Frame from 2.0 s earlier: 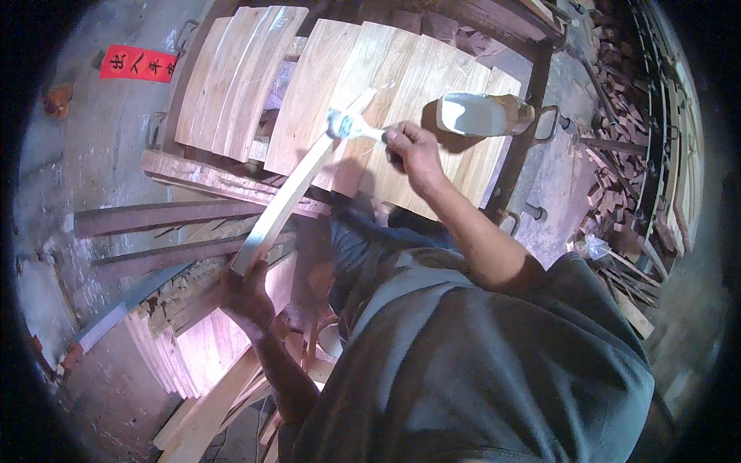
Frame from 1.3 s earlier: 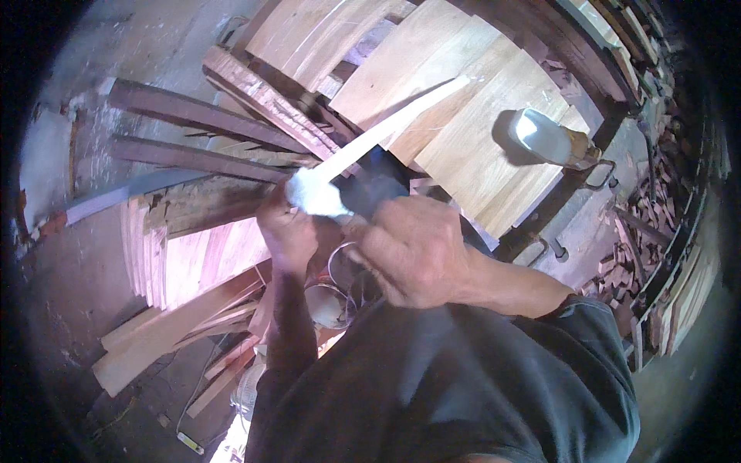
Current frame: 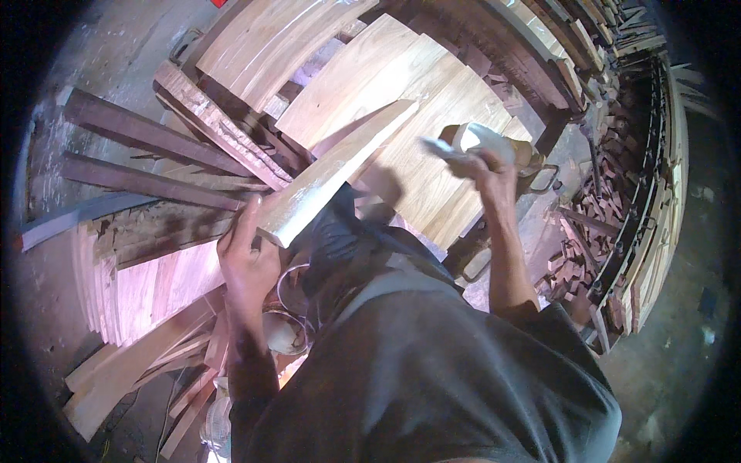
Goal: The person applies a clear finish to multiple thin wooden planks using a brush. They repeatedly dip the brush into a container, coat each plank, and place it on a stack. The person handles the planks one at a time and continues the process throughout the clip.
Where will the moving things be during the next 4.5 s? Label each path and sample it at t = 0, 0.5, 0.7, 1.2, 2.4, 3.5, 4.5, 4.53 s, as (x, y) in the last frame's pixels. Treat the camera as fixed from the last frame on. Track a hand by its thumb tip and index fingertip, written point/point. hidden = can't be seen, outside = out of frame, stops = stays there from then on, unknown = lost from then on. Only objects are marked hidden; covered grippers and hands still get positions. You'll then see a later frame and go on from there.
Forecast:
small glue-coated brush: (449, 152) (458, 139) (458, 139) (458, 139) (458, 139) (458, 139) (477, 134) (477, 135)
narrow pale plank with a knot: (336, 168) (311, 133) (326, 96) (309, 57) (318, 68) (318, 55) stops
wide pale wooden plank: (332, 73) (332, 73) (332, 73) (332, 73) (332, 73) (339, 82) (393, 136) (394, 140)
left hand: (262, 229)/(255, 196) (235, 195)/(236, 185) (247, 171)/(250, 163) (269, 123)/(271, 130) (281, 119)/(281, 124) (281, 137)/(278, 135) (346, 209)/(360, 203) (347, 213)/(360, 207)
right hand: (470, 156)/(465, 154) (455, 113)/(470, 93) (428, 57)/(429, 53) (388, 11)/(394, 10) (396, 26)/(400, 17) (407, 15)/(413, 10) (456, 155)/(461, 141) (456, 153)/(462, 141)

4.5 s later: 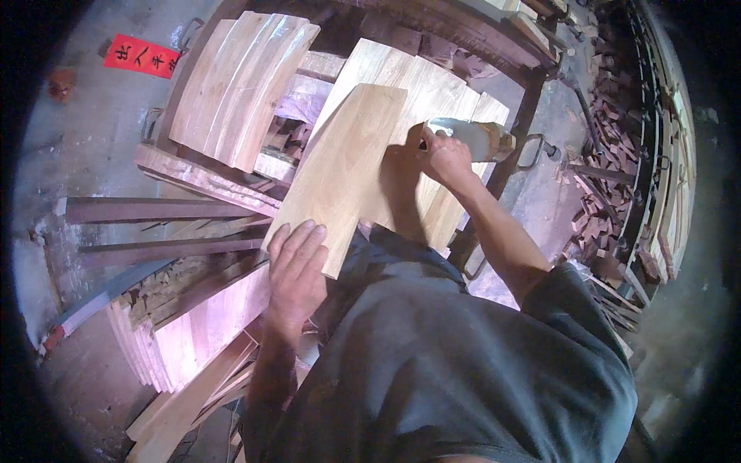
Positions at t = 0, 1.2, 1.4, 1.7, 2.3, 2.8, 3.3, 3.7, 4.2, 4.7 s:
small glue-coated brush: (438, 131) (448, 149) (443, 153) (372, 177) (310, 190) (387, 99) (399, 104) (390, 144) (357, 222) (351, 219)
wide pale wooden plank: (342, 174) (318, 172) (315, 177) (305, 194) (300, 199) (302, 179) (308, 178) (317, 207) (320, 212) (315, 199)
left hand: (312, 258)/(321, 251) (276, 258)/(261, 247) (277, 257)/(267, 245) (281, 252)/(267, 237) (281, 250)/(265, 231) (277, 234)/(250, 215) (295, 238)/(271, 222) (287, 250)/(275, 236) (281, 251)/(273, 233) (285, 249)/(262, 237)
right hand: (424, 154)/(429, 138) (467, 173)/(460, 170) (465, 171)/(458, 168) (424, 156)/(409, 160) (352, 149)/(353, 153) (420, 85)/(418, 88) (449, 95)/(441, 102) (444, 116)/(433, 125) (397, 156)/(395, 177) (423, 193)/(411, 190)

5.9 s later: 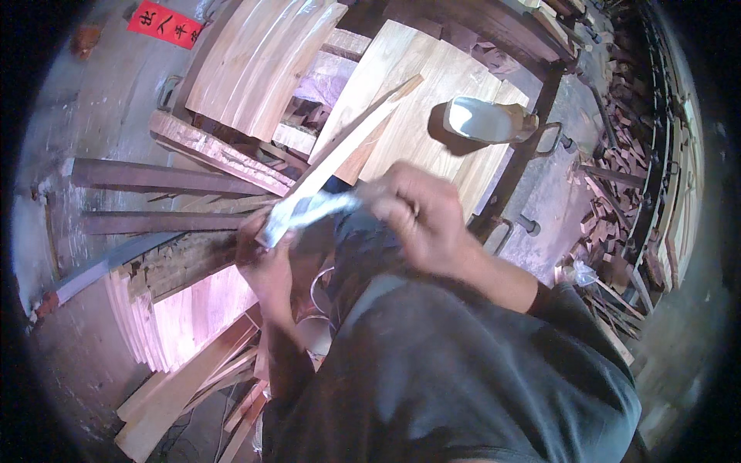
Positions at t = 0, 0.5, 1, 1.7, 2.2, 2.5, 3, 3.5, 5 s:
small glue-coated brush: (324, 208) (421, 74) (401, 69) (420, 96) (416, 124) (407, 85) (416, 92) (393, 94) (450, 117)
wide pale wooden plank: (336, 156) (321, 156) (316, 156) (314, 157) (316, 154) (314, 159) (309, 165) (316, 162) (307, 162)
left hand: (288, 231)/(269, 218) (267, 230)/(255, 227) (260, 232)/(250, 224) (260, 230)/(249, 227) (264, 230)/(251, 227) (261, 229)/(251, 228) (261, 232)/(254, 233) (267, 235)/(257, 230) (269, 240)/(260, 229)
right hand: (376, 203)/(373, 195) (444, 82)/(442, 78) (420, 93)/(416, 85) (444, 105)/(438, 110) (439, 135)/(430, 136) (426, 114)/(422, 105) (451, 98)/(445, 95) (423, 92)/(419, 84) (458, 112)/(457, 83)

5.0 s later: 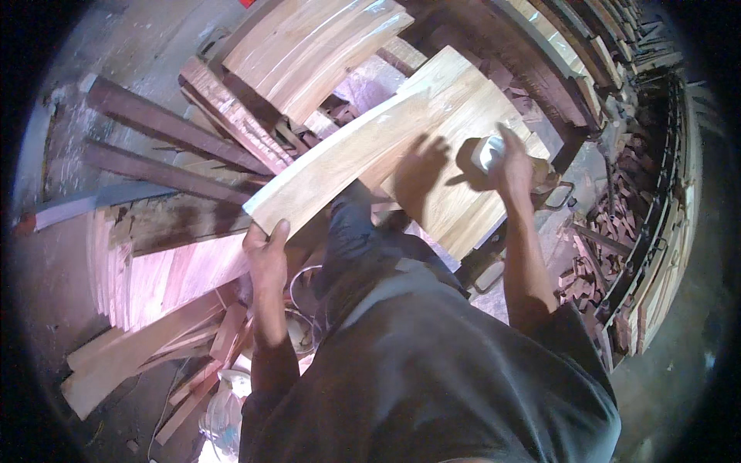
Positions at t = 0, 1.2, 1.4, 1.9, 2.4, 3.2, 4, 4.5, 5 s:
small glue-coated brush: (492, 150) (492, 150) (492, 150) (492, 150) (492, 150) (492, 150) (492, 150) (496, 162) (497, 171)
wide pale wooden plank: (342, 156) (378, 81) (377, 83) (388, 97) (380, 91) (374, 84) stops
thin pale wooden plank: (431, 75) (431, 75) (431, 75) (431, 75) (431, 75) (383, 68) (402, 90) (469, 145) (490, 173)
left hand: (285, 222)/(278, 209) (338, 142)/(340, 157) (337, 144)/(338, 162) (346, 154)/(343, 155) (341, 138)/(342, 161) (341, 154)/(340, 160) (342, 185)/(346, 177) (360, 203)/(364, 194) (362, 213)/(373, 205)
right hand: (493, 152)/(500, 127) (443, 48)/(445, 46) (443, 51)/(447, 48) (462, 58)/(464, 53) (451, 50)/(452, 42) (457, 50)/(458, 47) (496, 114)/(503, 100) (488, 181)/(497, 171) (500, 180)/(506, 180)

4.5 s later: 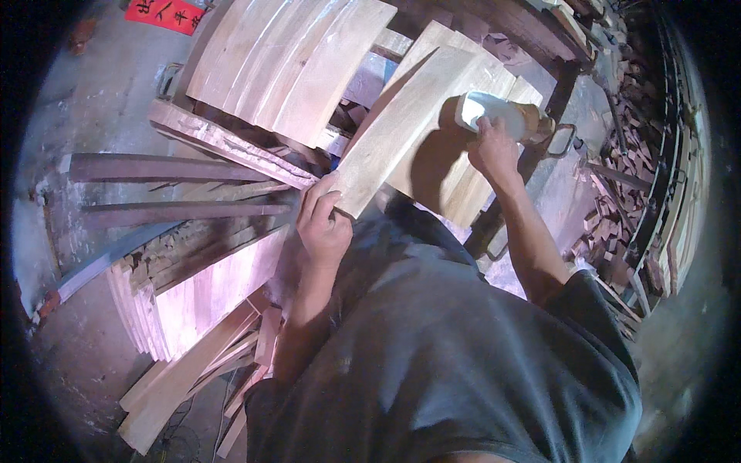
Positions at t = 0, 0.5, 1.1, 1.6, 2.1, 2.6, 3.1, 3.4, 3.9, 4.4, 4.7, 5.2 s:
small glue-coated brush: (477, 118) (482, 127) (484, 129) (478, 139) (344, 201) (417, 109) (309, 238) (405, 114) (367, 170) (449, 82) (427, 89) (444, 128)
thin pale wooden plank: (396, 127) (412, 140) (412, 135) (369, 141) (351, 157) (349, 156) (344, 160) (342, 159) (339, 166) (344, 165) (337, 169) (337, 162)
left hand: (338, 200)/(337, 192) (343, 210)/(350, 199) (344, 208)/(344, 193) (321, 210)/(313, 199) (320, 205)/(306, 192) (318, 203)/(304, 190) (311, 206)/(302, 192) (305, 218)/(294, 206) (292, 236)/(283, 227) (283, 243)/(273, 237) (282, 244)/(268, 240) (279, 239)/(265, 234)
right hand: (475, 140)/(483, 127) (489, 136)/(496, 134) (495, 153)/(491, 151) (503, 162)/(492, 157) (389, 184)/(384, 176) (450, 106)/(446, 100) (350, 230)/(344, 220) (436, 116)/(436, 109) (412, 173)/(406, 164) (461, 94)/(463, 90) (450, 102)/(448, 97) (460, 147)/(453, 141)

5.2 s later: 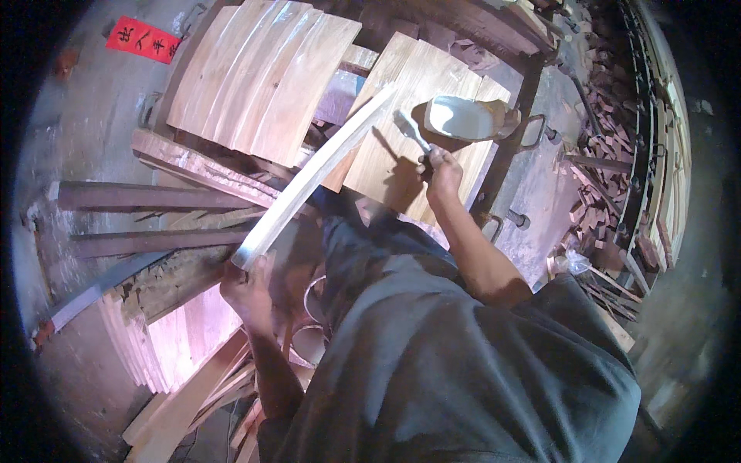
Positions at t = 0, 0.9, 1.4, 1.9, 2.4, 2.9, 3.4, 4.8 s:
small glue-coated brush: (415, 134) (409, 104) (389, 114) (342, 165) (356, 138) (336, 172) (271, 273) (446, 126)
thin pale wooden plank: (311, 174) (313, 176) (314, 180) (312, 182) (313, 184) (312, 185) (301, 197) (326, 153)
left hand: (262, 256)/(248, 253) (261, 261)/(251, 252) (267, 264)/(258, 256) (264, 265)/(254, 255) (269, 260)/(259, 252) (273, 259)/(262, 249) (272, 258)/(259, 247) (275, 237)/(279, 229)
right hand: (433, 151)/(425, 146) (435, 109)/(432, 107) (412, 120)/(406, 116) (372, 188)/(361, 172) (381, 149)/(371, 139) (364, 167)/(360, 162) (303, 288)/(286, 277) (402, 81)/(398, 66)

